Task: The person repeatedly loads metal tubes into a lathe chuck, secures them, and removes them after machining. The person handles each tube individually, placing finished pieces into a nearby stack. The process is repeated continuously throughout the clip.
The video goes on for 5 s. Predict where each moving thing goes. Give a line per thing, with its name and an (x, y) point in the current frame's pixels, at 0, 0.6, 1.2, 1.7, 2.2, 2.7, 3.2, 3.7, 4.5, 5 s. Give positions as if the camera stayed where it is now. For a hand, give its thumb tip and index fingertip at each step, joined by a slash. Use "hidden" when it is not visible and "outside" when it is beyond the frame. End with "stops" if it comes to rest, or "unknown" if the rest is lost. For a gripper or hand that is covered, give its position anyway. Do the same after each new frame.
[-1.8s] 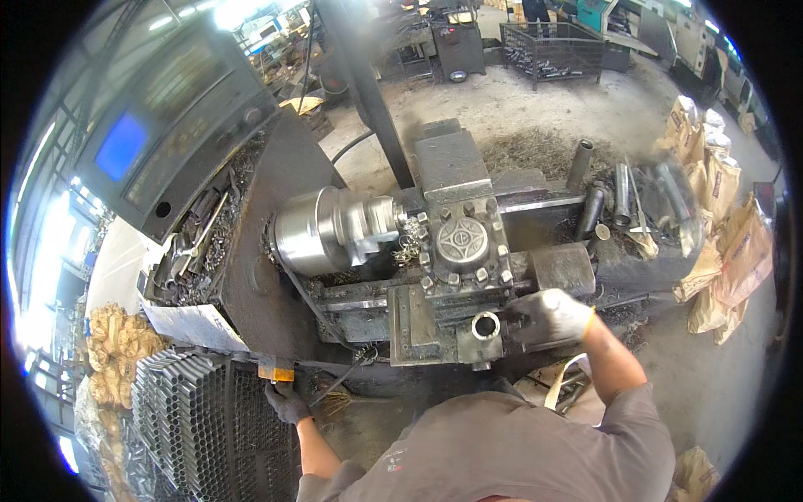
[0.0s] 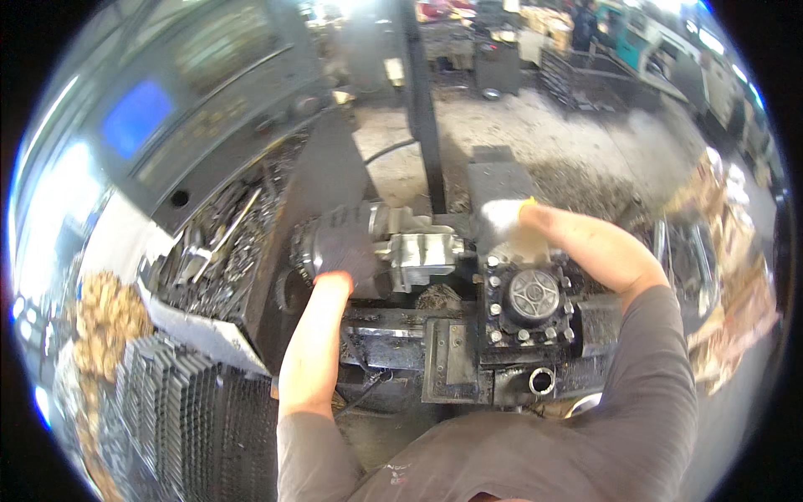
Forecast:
metal tube: (537, 383) (537, 383) (537, 383) (537, 383) (537, 383) (520, 383) (485, 240) (462, 234) (455, 244) (455, 244)
metal tube: (458, 247) (486, 246) (628, 243) (641, 402) (628, 421) hidden hidden hidden hidden hidden
left hand: (379, 247)/(364, 208) (464, 260)/(466, 224) (453, 260)/(455, 230) (514, 268)/(513, 227) (530, 192)/(537, 174) (419, 287)/(416, 262) (280, 406)/(294, 398) (283, 400)/(294, 403) (294, 173)/(261, 141) (404, 382)/(396, 371)
right hand: (488, 253)/(479, 244) (494, 246)/(490, 249) (616, 283)/(625, 260) (616, 421)/(624, 417) (610, 436)/(616, 425) (518, 387)/(521, 366) (524, 245)/(524, 236) (478, 255)/(465, 233) (531, 375)/(518, 357) (476, 418)/(464, 412)

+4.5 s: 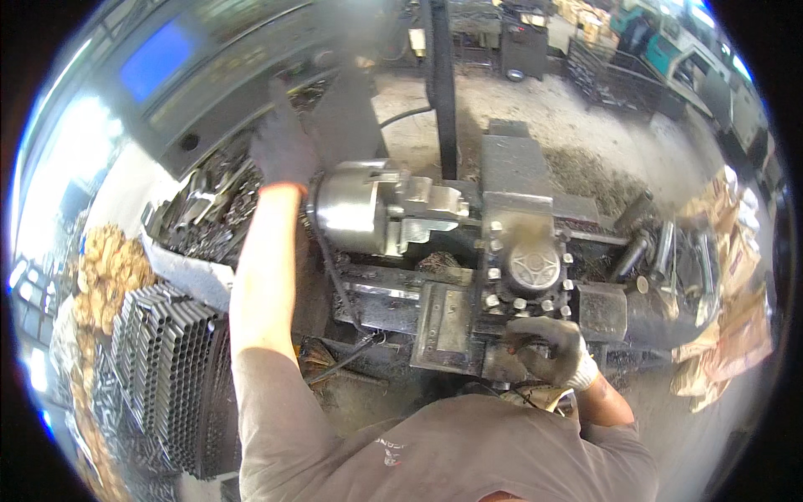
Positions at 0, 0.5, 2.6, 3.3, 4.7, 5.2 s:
left hand: (305, 122)/(276, 90) (395, 345)/(388, 333) outside outside outside unknown
right hand: (523, 349)/(512, 328) (462, 389)/(451, 381) outside unknown

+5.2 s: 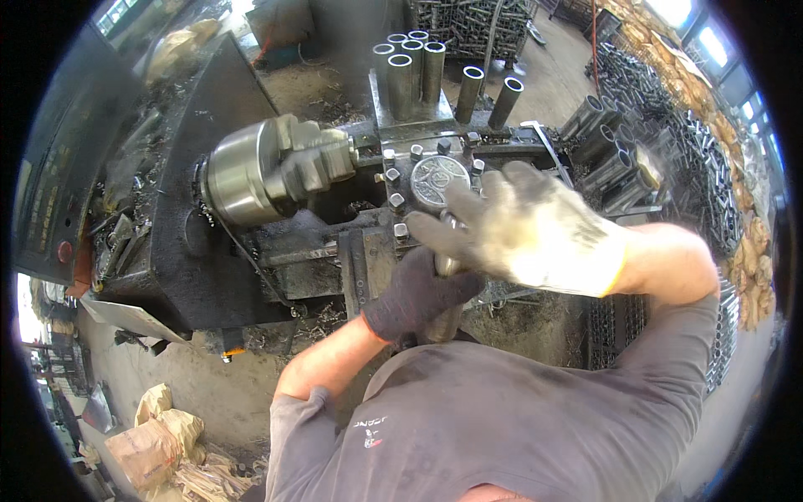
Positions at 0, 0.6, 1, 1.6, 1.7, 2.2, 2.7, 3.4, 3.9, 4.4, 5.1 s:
metal tube: (444, 291) (406, 116) (401, 151) (397, 152) (396, 152) (368, 152) (359, 150) (359, 150) (359, 150) (359, 150) hidden
metal tube: hidden hidden hidden hidden hidden hidden hidden (566, 209) (463, 300) (465, 292) outside
left hand: (481, 284)/(472, 251) (337, 288)/(340, 287) (294, 354)/(300, 354) (220, 379)/(239, 376) (221, 377)/(240, 377) (221, 369)/(236, 376) (228, 368)/(239, 366) (90, 203)/(68, 190) (121, 253)/(101, 247) (409, 453)/(406, 458) (457, 487)/(460, 485)
right hand: (479, 236)/(436, 211) (447, 121)/(450, 107) (439, 161)/(443, 147) (434, 168)/(440, 156) (430, 168)/(432, 154) (382, 163)/(375, 146) (444, 163)/(442, 150) (545, 236)/(550, 199) (447, 312)/(453, 285) (451, 307)/(454, 287) outside

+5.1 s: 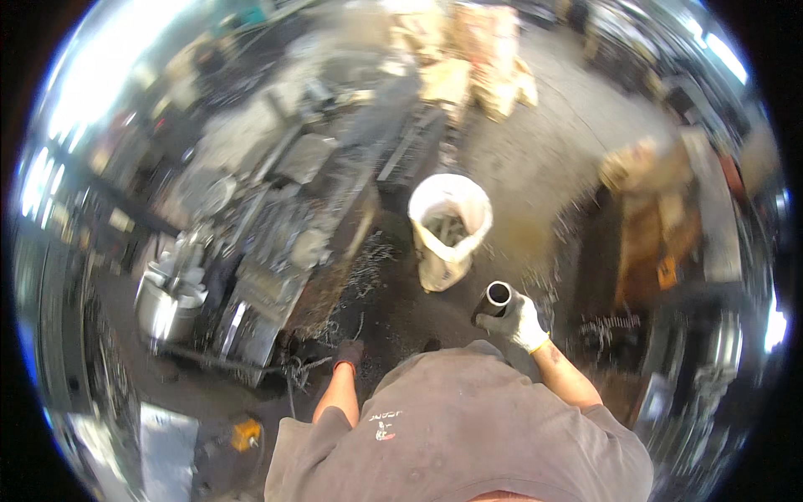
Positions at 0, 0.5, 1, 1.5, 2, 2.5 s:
metal tube: (493, 302) (299, 228) (291, 229) stops
left hand: (363, 344)/(359, 345) (327, 435)/(330, 443) (273, 454)/(276, 459) (392, 409)/(390, 413) (388, 404)/(388, 406) (382, 392)/(389, 392)
right hand: (479, 320)/(489, 293) (307, 248)/(299, 230) (246, 179)/(235, 177) (217, 237)/(220, 242) (195, 229)/(198, 238) (224, 219)/(228, 219)

